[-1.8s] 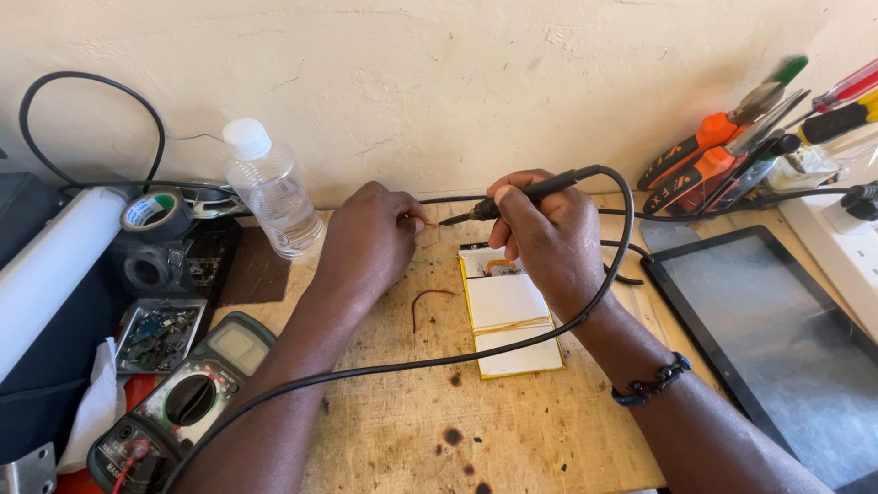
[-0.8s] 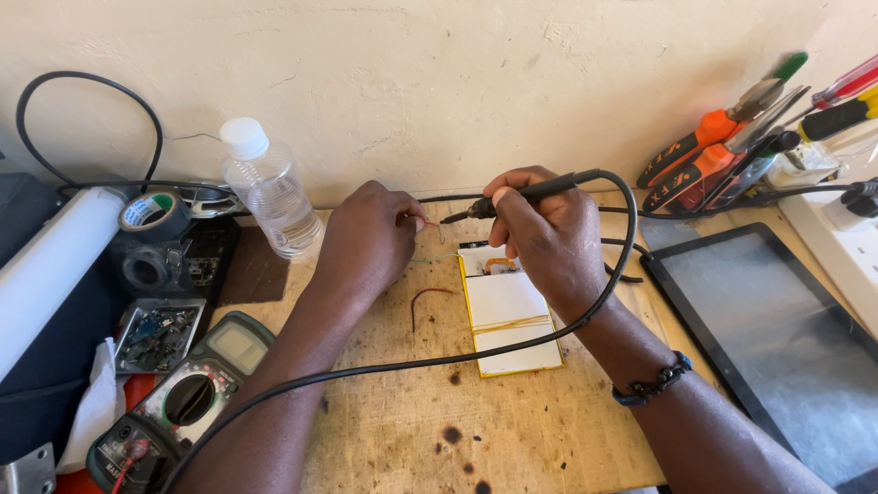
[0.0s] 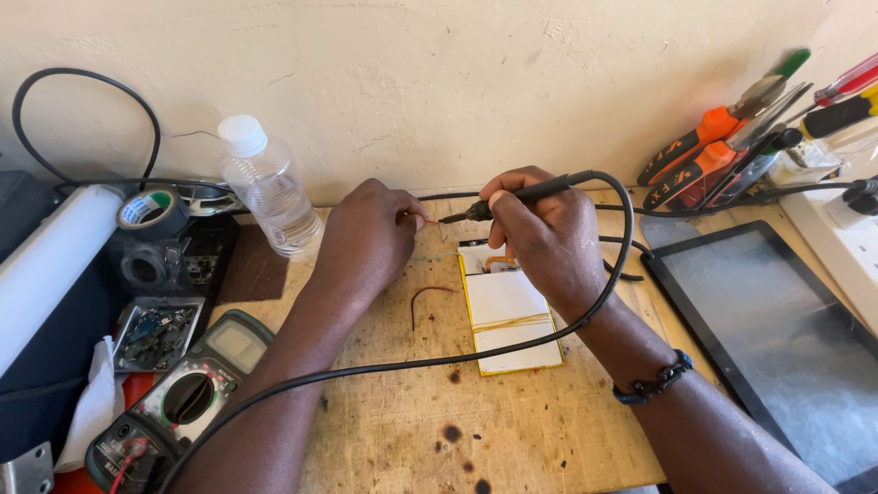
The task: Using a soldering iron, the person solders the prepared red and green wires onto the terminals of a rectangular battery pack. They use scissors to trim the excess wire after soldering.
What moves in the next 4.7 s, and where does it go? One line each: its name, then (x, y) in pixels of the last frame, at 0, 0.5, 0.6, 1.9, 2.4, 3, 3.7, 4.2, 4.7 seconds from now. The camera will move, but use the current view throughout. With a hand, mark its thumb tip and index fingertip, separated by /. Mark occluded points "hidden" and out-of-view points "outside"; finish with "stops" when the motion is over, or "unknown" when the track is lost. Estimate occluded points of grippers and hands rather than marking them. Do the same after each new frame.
black soldering iron: (517, 199) (516, 200) (516, 200) (515, 198) (513, 201) (514, 198) (524, 193) (531, 188) (520, 194)
thin red wire: (424, 220) (423, 219) (423, 219) (423, 218) (421, 219) (417, 214) (422, 215) (411, 192) (408, 194)
left hand: (413, 219)/(422, 216) (412, 220)/(420, 217) (411, 219)/(421, 216) (411, 220)/(421, 216) (412, 219)/(421, 216) (415, 221)/(425, 214) (413, 217)/(420, 212) (409, 204)/(413, 200) (413, 210)/(411, 207)
right hand: (500, 200)/(481, 200) (500, 204)/(479, 203) (500, 205)/(479, 202) (497, 202)/(479, 201) (497, 205)/(476, 204) (500, 203)/(479, 201) (511, 196)/(489, 194) (517, 190)/(497, 185) (506, 198)/(487, 194)

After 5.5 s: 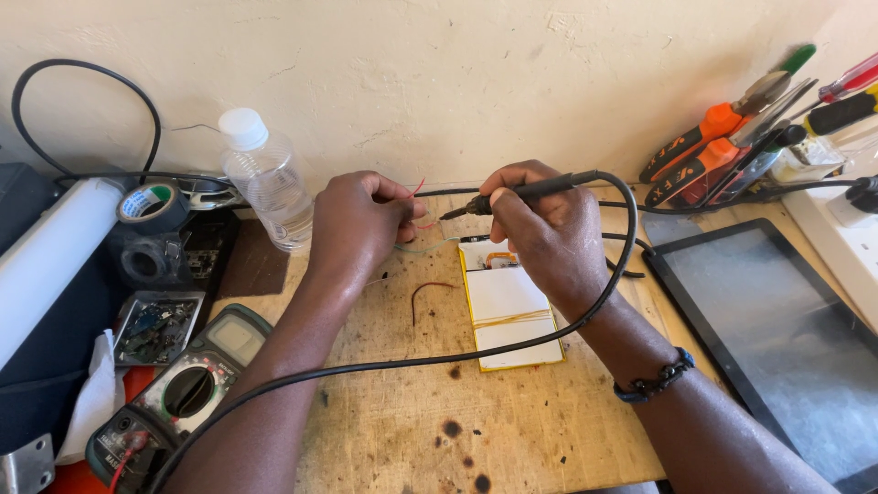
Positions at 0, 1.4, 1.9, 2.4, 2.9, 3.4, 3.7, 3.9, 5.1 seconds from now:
black soldering iron: (519, 193) (497, 151) (99, 230) outside (41, 310) (39, 296) (56, 326) stops
thin red wire: (414, 193) (421, 186) hidden hidden hidden hidden hidden hidden (453, 175)
left hand: (418, 209)/(417, 204) (434, 186)/(430, 186) (446, 190)/(446, 192) (441, 189)/(440, 196) (434, 183)/(428, 181) (419, 172)/(414, 171) (424, 169)/(421, 169) (391, 163)/(391, 171) (449, 178)/(446, 179)
right hand: (503, 198)/(482, 196) (488, 136)/(468, 142) (94, 253)/(105, 245) (43, 309)/(83, 292) (100, 294)/(96, 278) (113, 262)/(97, 276) (118, 354)/(125, 347) (269, 199)/(259, 207) outside/(838, 86)

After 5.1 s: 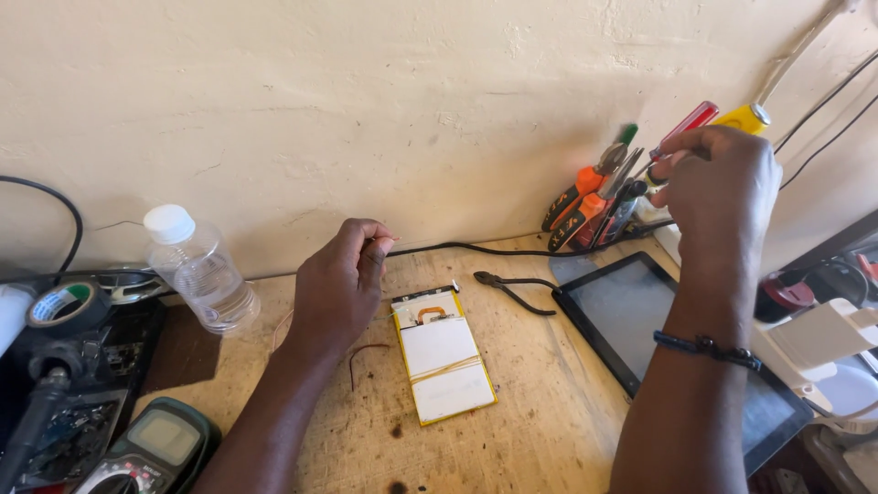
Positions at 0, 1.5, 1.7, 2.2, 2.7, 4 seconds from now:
thin red wire: (388, 239) (386, 238) (386, 233) (352, 224) (343, 221) (380, 247)
small steel scissors: hidden (675, 119) (502, 138) (384, 244) (381, 252) (401, 227)
left hand: (385, 242)/(383, 242) (381, 239)/(384, 241) (375, 235)/(390, 240) (342, 221)/(359, 221) (333, 219)/(342, 217) (375, 245)/(383, 239)
right hand: (689, 171)/(657, 153) (679, 107)/(695, 92) (501, 142)/(539, 95) (405, 259)/(404, 236) (390, 264)/(379, 245) (386, 243)/(385, 240)

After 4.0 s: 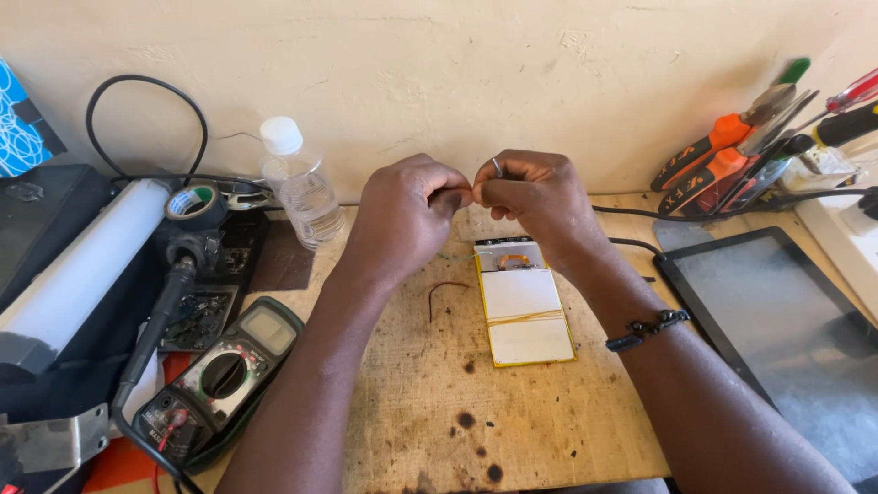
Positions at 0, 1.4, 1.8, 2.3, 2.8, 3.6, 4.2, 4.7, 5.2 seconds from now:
black soldering iron: (162, 310) (162, 310) (162, 310) (162, 310) (162, 310) (162, 310) (162, 310) (144, 317) (569, 120)
thin red wire: (469, 192) (452, 184) (455, 185) (454, 183) (452, 185) (447, 184) (470, 200) (463, 201) (459, 202)
small steel scissors: (494, 173) (484, 214) (484, 211) (488, 210) (520, 200) (548, 224) stops
left hand: (465, 189)/(474, 183) (450, 191)/(457, 184) (450, 194)/(457, 186) (451, 194)/(458, 186) (449, 192)/(455, 186) (445, 187)/(447, 190) (467, 204)/(466, 204) (462, 196)/(461, 199) (451, 200)/(457, 208)
right hand: (476, 189)/(475, 185) (499, 237)/(474, 203) (501, 236)/(475, 203) (503, 231)/(477, 205) (537, 223)/(513, 201) (562, 200)/(549, 204) (256, 287)/(239, 289) (170, 309)/(160, 300) (535, 146)/(524, 127)

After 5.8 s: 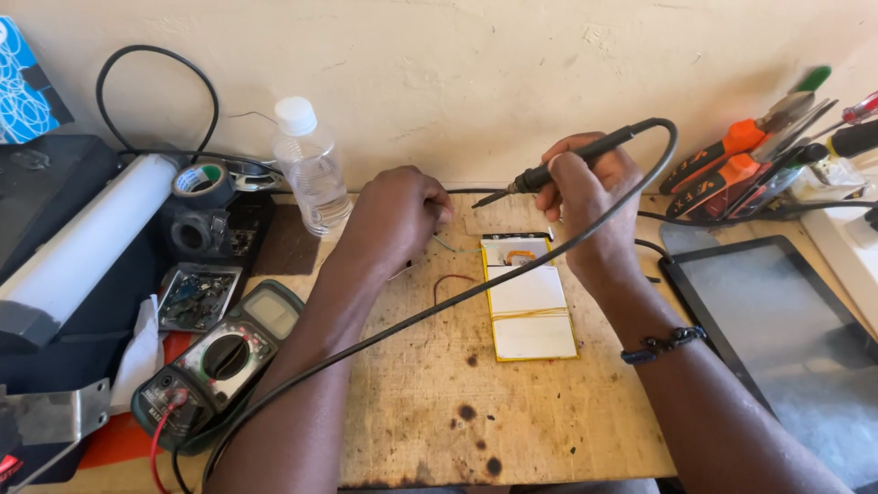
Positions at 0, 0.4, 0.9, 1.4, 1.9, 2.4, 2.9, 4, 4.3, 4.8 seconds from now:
black soldering iron: (560, 166) (553, 171) (546, 172) (545, 172) (543, 172) (543, 172) (541, 172) (577, 158) (612, 149) (714, 144)
thin red wire: (447, 209) (450, 211) (452, 214) (454, 215) (454, 216) (454, 216) (454, 216) (454, 206) (466, 207) (497, 226)
left hand: (446, 212)/(449, 215) (446, 216)/(450, 217) (439, 213)/(449, 216) (438, 212)/(449, 218) (437, 211)/(448, 221) (437, 212)/(447, 222) (437, 213)/(448, 222) (445, 205)/(451, 209) (455, 206)/(470, 212) (498, 225)/(510, 234)
right hand: (558, 169)/(544, 163) (546, 183)/(531, 171) (534, 182)/(524, 168) (533, 179)/(526, 163) (532, 179)/(522, 167) (532, 179)/(523, 165) (530, 182)/(521, 169) (565, 165)/(554, 155) (610, 153)/(600, 144) (743, 130)/(729, 141)

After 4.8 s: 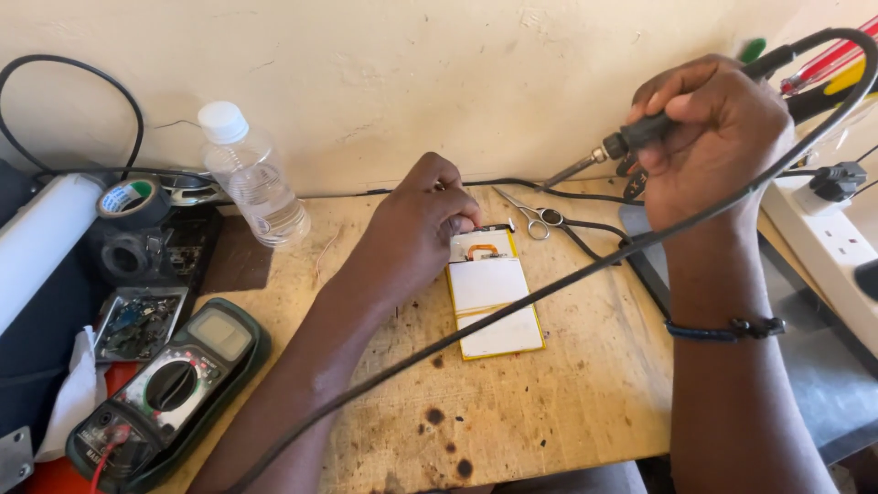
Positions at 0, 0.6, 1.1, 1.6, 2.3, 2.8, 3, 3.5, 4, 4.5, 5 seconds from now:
black soldering iron: (658, 123) (610, 138) (597, 142) (596, 139) (594, 140) (594, 149) (588, 161) (594, 161) (587, 166) (583, 169) (610, 161)
thin red wire: (460, 220) (462, 203) (447, 193) (425, 152) (464, 171) (476, 180) (482, 182) (499, 199) (502, 211) (505, 220) (507, 223)
left hand: (461, 219)/(474, 227) (464, 206)/(470, 206) (439, 189)/(449, 186) (449, 183)/(458, 176) (463, 206)/(462, 186) (477, 209)/(473, 203) (483, 203)/(480, 200) (492, 214)/(498, 203) (499, 223)/(501, 212) (499, 230)/(500, 218) (495, 231)/(500, 220)
right hand: (685, 108)/(672, 120) (614, 143)/(591, 140) (605, 149)/(582, 146) (605, 151)/(583, 146) (604, 150)/(582, 149) (600, 157)/(580, 154) (598, 164)/(576, 163) (582, 171)/(569, 163) (578, 178)/(564, 169) (573, 188)/(559, 177) (600, 168)/(588, 159)

